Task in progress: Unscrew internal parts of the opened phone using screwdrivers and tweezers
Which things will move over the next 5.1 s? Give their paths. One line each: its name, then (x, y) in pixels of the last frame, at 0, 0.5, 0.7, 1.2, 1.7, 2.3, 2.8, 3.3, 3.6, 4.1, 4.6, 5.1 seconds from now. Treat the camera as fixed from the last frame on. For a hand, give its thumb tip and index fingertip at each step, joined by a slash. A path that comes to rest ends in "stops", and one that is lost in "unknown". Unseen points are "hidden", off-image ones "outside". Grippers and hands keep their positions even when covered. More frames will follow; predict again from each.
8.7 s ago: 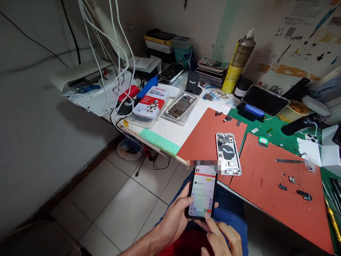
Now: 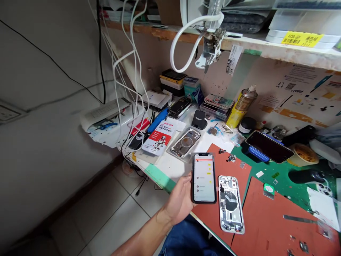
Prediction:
left hand: (192, 174)/(204, 167) (204, 197)/(207, 168) (205, 198)/(207, 171) (199, 200)/(209, 170) (198, 204)/(208, 171) (197, 205)/(209, 171) stops

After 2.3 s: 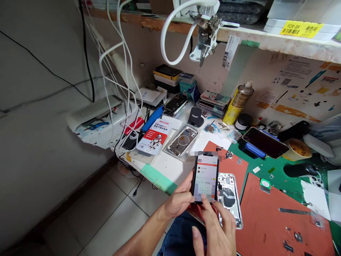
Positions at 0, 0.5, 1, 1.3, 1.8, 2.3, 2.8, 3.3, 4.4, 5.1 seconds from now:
black smartphone with lit screen: (205, 178) (205, 178) (205, 179) (205, 179) (205, 179) (206, 179) (206, 179) (206, 181) (208, 183) outside
left hand: (195, 204)/(206, 169) (194, 206)/(205, 169) (194, 206)/(205, 169) (195, 205)/(205, 169) (194, 206)/(205, 168) (194, 206)/(205, 168) (194, 206)/(205, 169) (194, 205)/(205, 169) (196, 196)/(207, 174) unknown
right hand: (198, 224)/(200, 206) (196, 224)/(197, 207) (204, 222)/(202, 206) (208, 222)/(207, 205) (203, 219)/(201, 204) (202, 220)/(200, 207) (196, 214)/(200, 196) (209, 212)/(209, 202) (195, 209)/(217, 198) outside

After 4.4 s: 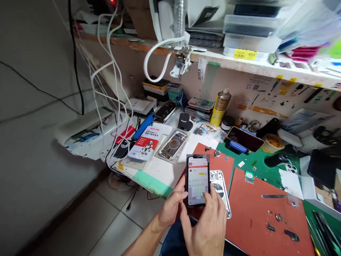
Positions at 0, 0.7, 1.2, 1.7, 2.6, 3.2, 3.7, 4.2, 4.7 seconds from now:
black smartphone with lit screen: (198, 181) (340, 223) outside outside stops
right hand: (185, 204)/(204, 191) (326, 232)/outside (339, 201)/outside outside (213, 217)/(226, 208) (213, 222)/(229, 218) (215, 230)/(231, 222) (233, 236)/(235, 231) (236, 233)/(231, 226)

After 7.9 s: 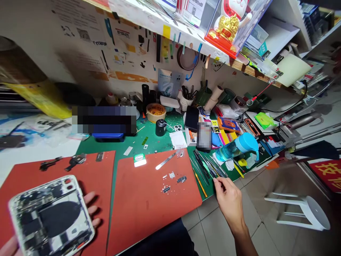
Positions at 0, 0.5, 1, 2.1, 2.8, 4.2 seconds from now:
opened white phone chassis: hidden hidden hidden (41, 234) (39, 236) (30, 248)
black squeeze bottle with nozzle: hidden (226, 198) (226, 198) (171, 189) (157, 228) (158, 233)
right hand: (216, 180)/(216, 182) (223, 171)/(227, 168) (223, 170)/(227, 173) (148, 211)/(157, 178) outside/(120, 237) outside/(119, 236)

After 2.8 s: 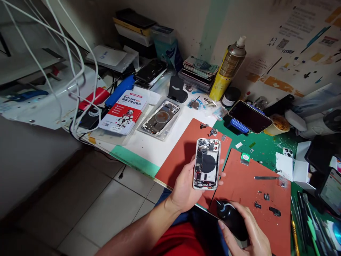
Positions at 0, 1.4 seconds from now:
black squeeze bottle with nozzle: (233, 220) (237, 227)
left hand: (196, 159)/(212, 153) (193, 168)/(211, 161)
right hand: (224, 224)/(230, 206) (230, 225)/(240, 208)

